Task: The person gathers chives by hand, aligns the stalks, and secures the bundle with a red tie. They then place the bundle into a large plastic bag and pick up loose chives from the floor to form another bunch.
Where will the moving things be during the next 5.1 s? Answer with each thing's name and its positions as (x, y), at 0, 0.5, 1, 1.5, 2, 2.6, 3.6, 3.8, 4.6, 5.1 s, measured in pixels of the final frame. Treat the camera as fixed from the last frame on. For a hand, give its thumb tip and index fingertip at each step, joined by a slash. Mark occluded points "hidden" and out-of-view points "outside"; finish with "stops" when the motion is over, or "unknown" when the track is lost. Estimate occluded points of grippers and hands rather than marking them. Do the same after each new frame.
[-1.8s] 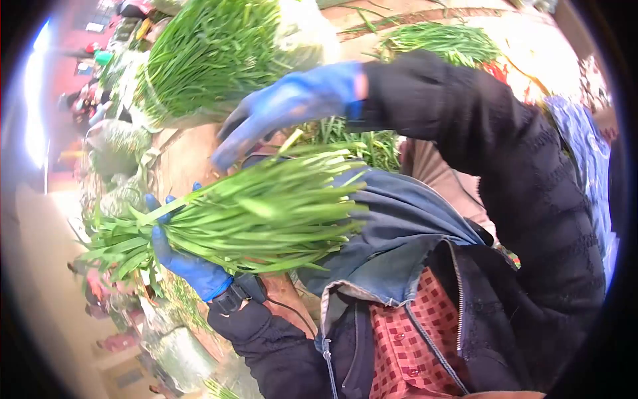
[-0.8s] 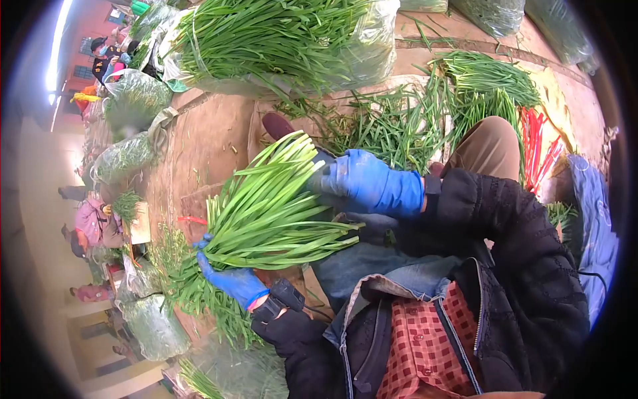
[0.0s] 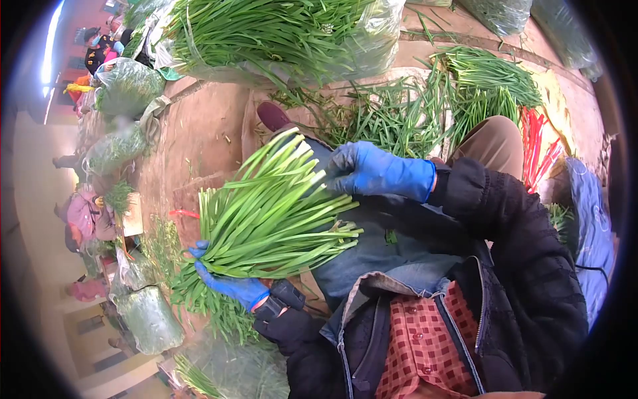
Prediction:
large bunch of long chives: (255, 225) (261, 227) (263, 230) (263, 239) (263, 244) (274, 245) (258, 221) (259, 216) (257, 221) (257, 223)
left hand: (199, 263)/(192, 245) (207, 266)/(203, 247) (206, 266)/(201, 249) (205, 278)/(193, 266) (205, 286)/(194, 278) (205, 277)/(194, 268) (211, 256)/(209, 239) (210, 254)/(209, 234) (210, 255)/(209, 240) (198, 249)/(202, 234)
right hand: (331, 188)/(324, 179) (408, 110)/(411, 107) (322, 201)/(316, 192) (356, 193)/(351, 168) (336, 163)/(340, 159) (336, 188)/(319, 163) (409, 122)/(409, 112) (368, 201)/(352, 187) (430, 115)/(427, 111) (344, 193)/(335, 181)

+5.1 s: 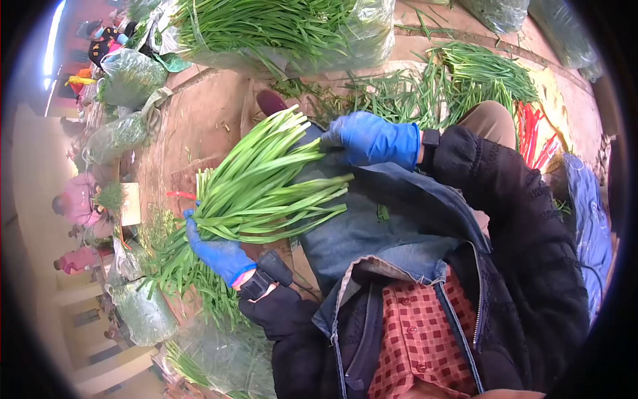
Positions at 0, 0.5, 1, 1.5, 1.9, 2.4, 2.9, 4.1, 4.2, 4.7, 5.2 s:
large bunch of long chives: (249, 197) (246, 196) (254, 198) (258, 197) (255, 196) (256, 196) (256, 196) (264, 195) (264, 195) (258, 202) (242, 173)
left hand: (189, 220)/(195, 206) (196, 220)/(195, 207) (198, 225)/(200, 212) (205, 226)/(206, 215) (203, 228)/(208, 214) (205, 229)/(208, 215) (205, 228)/(204, 214) (213, 227)/(215, 211) (213, 229)/(214, 214) (202, 234)/(201, 220) (168, 220)/(161, 207)
right hand: (332, 164)/(324, 153) (314, 207)/(309, 193) (387, 103)/(377, 95) (366, 204)/(364, 197) (359, 184)/(362, 177) (403, 134)/(402, 120) (346, 181)/(339, 172) (377, 112)/(384, 111) (396, 108)/(406, 104) (391, 171)/(399, 165) (329, 263)/(308, 237)

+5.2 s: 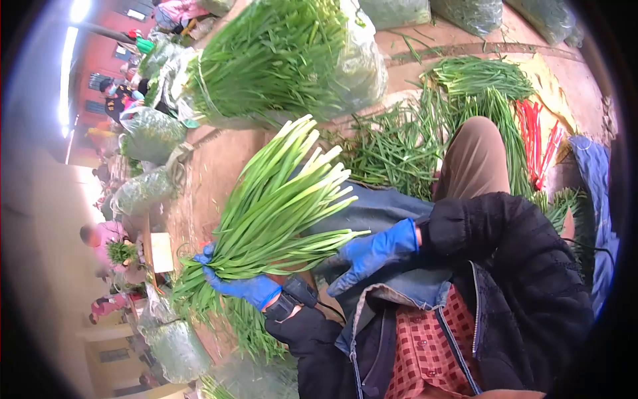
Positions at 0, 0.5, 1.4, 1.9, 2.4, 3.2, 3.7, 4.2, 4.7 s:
large bunch of long chives: (263, 224) (259, 234) (386, 211) (389, 244) (387, 262) (342, 262) (354, 227) (282, 252) (212, 210)
left hand: (205, 265)/(199, 256) (256, 271)/(256, 232) (270, 255)/(285, 186) (325, 234)/(313, 201) (340, 252)/(316, 200) (300, 236)/(292, 206) (309, 242)/(294, 203) (226, 253)/(219, 239) (128, 235)/(109, 215)
right hand: (338, 291)/(323, 272) (293, 122)/(236, 170) (395, 252)/(348, 223) (362, 267)/(344, 196) (373, 273)/(357, 228) (319, 276)/(288, 218) (334, 250)/(317, 220) (343, 250)/(292, 197) (374, 121)/(357, 100)

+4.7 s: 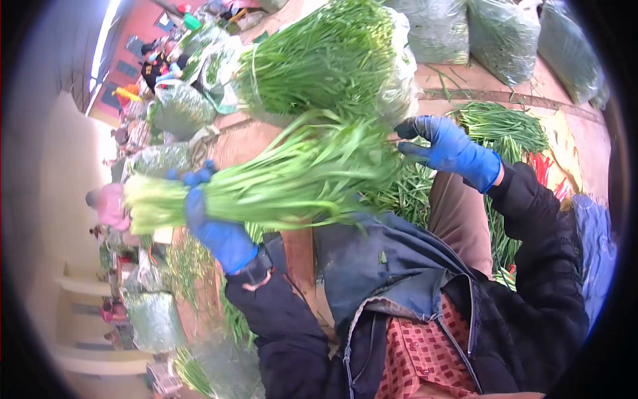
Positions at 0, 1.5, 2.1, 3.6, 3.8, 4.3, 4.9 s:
large bunch of long chives: (264, 188) (153, 272) (230, 256) (237, 257) (240, 256) (244, 249) (252, 253)
left hand: (184, 191)/(165, 170) (168, 248)/(152, 226) (239, 247)/(225, 234) (267, 239)/(242, 223) (264, 246)/(229, 224) (264, 244)/(244, 230) (267, 248)/(245, 224)
right hand: (403, 148)/(394, 129) (359, 199)/(351, 194) (281, 231)/(284, 235) (262, 230)/(228, 223) (265, 232)/(243, 222) (233, 199)/(236, 202) (300, 114)/(299, 135)

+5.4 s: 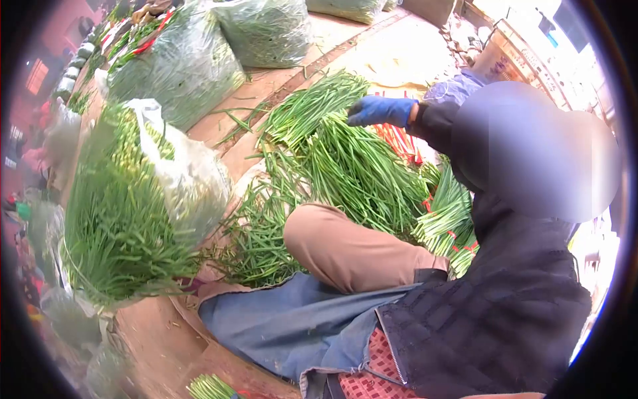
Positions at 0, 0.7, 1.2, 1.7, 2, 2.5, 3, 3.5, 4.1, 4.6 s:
bunch of shorter green chives: (314, 107) (314, 107) (311, 106) (316, 107) (316, 107) (317, 109) (321, 110) (316, 109) (309, 77) (324, 170)
left hand: (219, 384)/(185, 384) (220, 270)/(194, 254) (267, 254)/(257, 237) (273, 253)/(264, 237) (270, 250)/(261, 230) (271, 253)/(261, 228) (269, 258)/(266, 246) (271, 257)/(261, 234) (270, 212)/(243, 187) (290, 159)/(284, 149)
right hand: (346, 125)/(350, 121) (327, 124)/(328, 110) (305, 135)/(276, 118) (301, 135)/(278, 119) (300, 137)/(285, 127) (301, 141)/(282, 121) (304, 140)/(291, 132) (296, 134)/(288, 126) (280, 86)/(262, 81) (288, 178)/(283, 160)

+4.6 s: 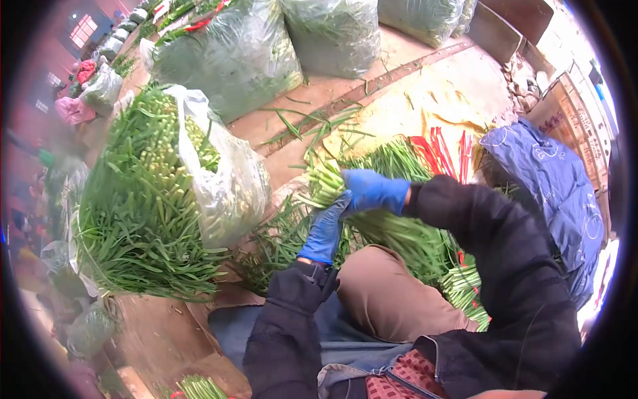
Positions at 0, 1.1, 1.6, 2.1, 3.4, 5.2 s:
bunch of shorter green chives: (377, 209) (344, 219) (337, 222) (348, 231) (338, 224) (305, 314)
left hand: (349, 197)/(343, 181) (329, 225)/(324, 211) (323, 233)/(318, 220) (323, 242)/(322, 232) (336, 224)/(326, 214) (191, 350)/(182, 335)
right hand: (341, 214)/(338, 191) (307, 164)/(306, 161) (313, 155)/(306, 152) (322, 191)/(324, 190) (329, 214)/(331, 200) (381, 158)/(399, 130)

